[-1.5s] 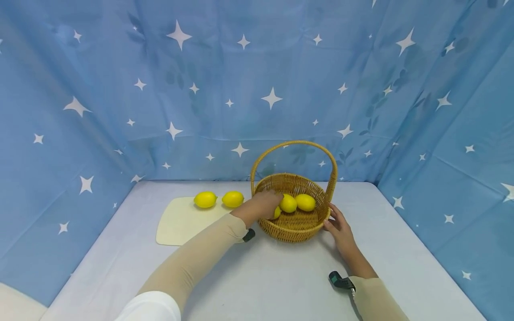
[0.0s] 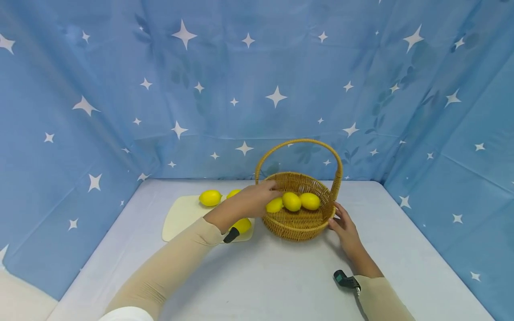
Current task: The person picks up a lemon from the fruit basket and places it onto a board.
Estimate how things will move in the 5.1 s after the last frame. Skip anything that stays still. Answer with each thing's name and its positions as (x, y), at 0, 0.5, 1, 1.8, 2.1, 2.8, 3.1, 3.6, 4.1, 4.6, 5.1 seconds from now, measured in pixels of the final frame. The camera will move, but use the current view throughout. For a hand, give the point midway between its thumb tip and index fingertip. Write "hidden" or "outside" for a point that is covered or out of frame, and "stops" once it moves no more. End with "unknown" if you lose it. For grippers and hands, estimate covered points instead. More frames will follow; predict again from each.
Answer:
yellow lemon: (274, 205) (258, 209) (237, 211) (212, 215) (209, 220) (208, 225) stops
left hand: (277, 204) (261, 207) (241, 211) (216, 216) (213, 220) (212, 225) (211, 224) (212, 224) (237, 213) (267, 221) (290, 216)

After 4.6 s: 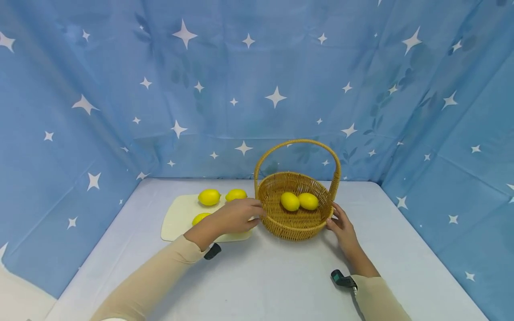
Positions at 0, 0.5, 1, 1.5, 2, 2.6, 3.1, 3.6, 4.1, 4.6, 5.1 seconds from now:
left hand: (266, 221) (289, 216) (295, 211) (298, 210) (298, 210) (294, 208) (294, 206) (296, 205) (297, 204) (292, 208) (291, 207)

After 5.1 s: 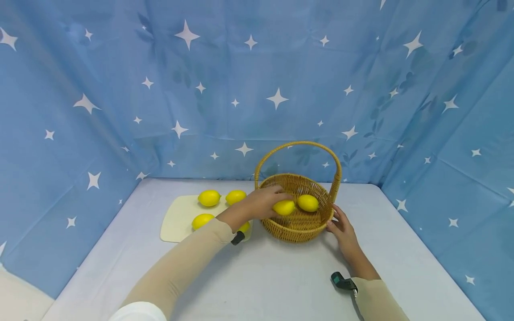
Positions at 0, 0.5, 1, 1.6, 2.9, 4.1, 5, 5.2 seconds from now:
yellow lemon: (284, 207) (275, 210) (263, 213) (239, 213) (198, 200) (184, 200) stops
left hand: (291, 209) (282, 212) (270, 215) (246, 216) (204, 203) (188, 200) (191, 199) (192, 199)

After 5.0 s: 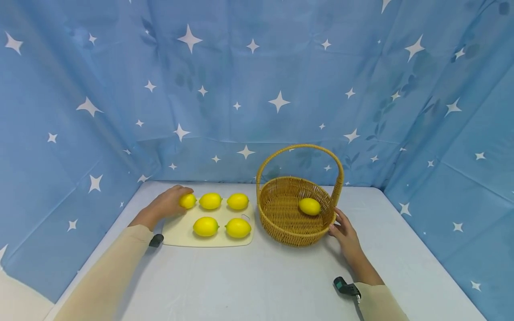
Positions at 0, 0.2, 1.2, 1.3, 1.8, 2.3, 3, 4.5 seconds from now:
left hand: (192, 202) (194, 202) (231, 206) (238, 210) (273, 215) (297, 215) (316, 206) (316, 212)

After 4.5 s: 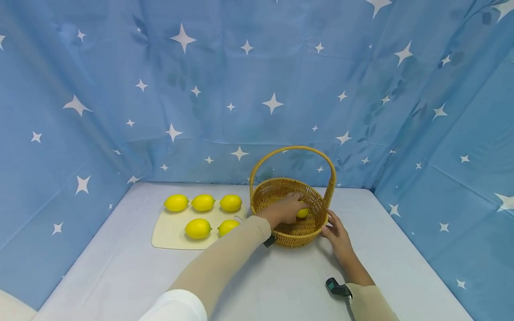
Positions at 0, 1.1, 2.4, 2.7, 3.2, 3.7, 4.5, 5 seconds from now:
yellow lemon: (301, 211) (294, 214) (270, 210) (264, 215) (246, 218) (219, 213) (189, 215) (172, 221)
left hand: (309, 213) (304, 212) (275, 211) (268, 215) (251, 219) (224, 217) (193, 217) (176, 223)

